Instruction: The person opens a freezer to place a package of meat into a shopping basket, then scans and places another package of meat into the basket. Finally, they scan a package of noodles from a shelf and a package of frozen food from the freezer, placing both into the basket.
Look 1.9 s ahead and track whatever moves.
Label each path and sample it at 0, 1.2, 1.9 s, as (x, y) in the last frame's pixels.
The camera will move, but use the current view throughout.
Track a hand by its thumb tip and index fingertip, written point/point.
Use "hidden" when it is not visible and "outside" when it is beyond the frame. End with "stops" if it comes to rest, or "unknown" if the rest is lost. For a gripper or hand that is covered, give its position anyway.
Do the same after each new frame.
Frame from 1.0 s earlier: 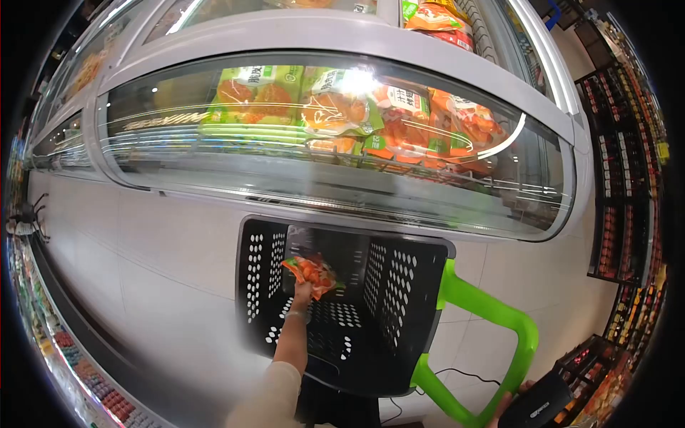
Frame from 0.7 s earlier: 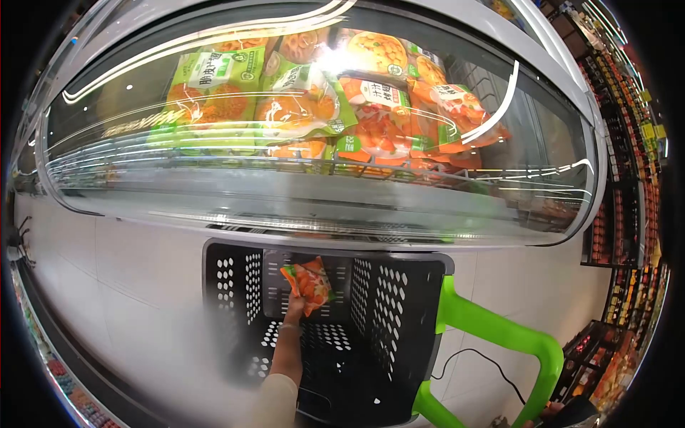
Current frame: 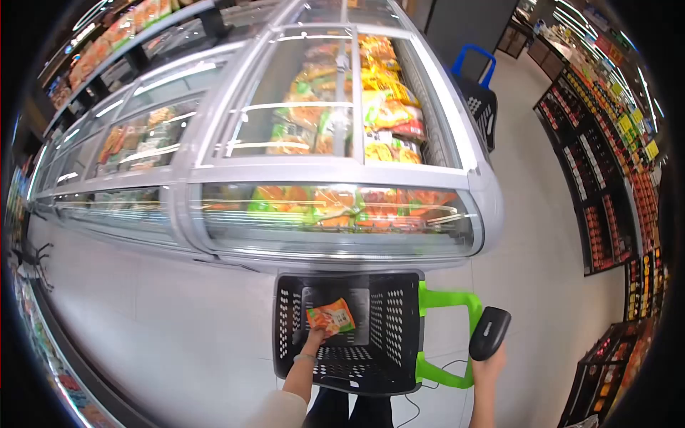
orange and green frozen food package: (331, 318) (280, 327) (280, 327)
black handheld barcode scanner: (489, 333) (395, 395) (316, 371)
left hand: (324, 327)/(326, 327) (148, 419)/(150, 414) (98, 336)/(103, 334)
right hand: (477, 348)/(490, 337) (382, 416)/(405, 396) (302, 393)/(322, 382)

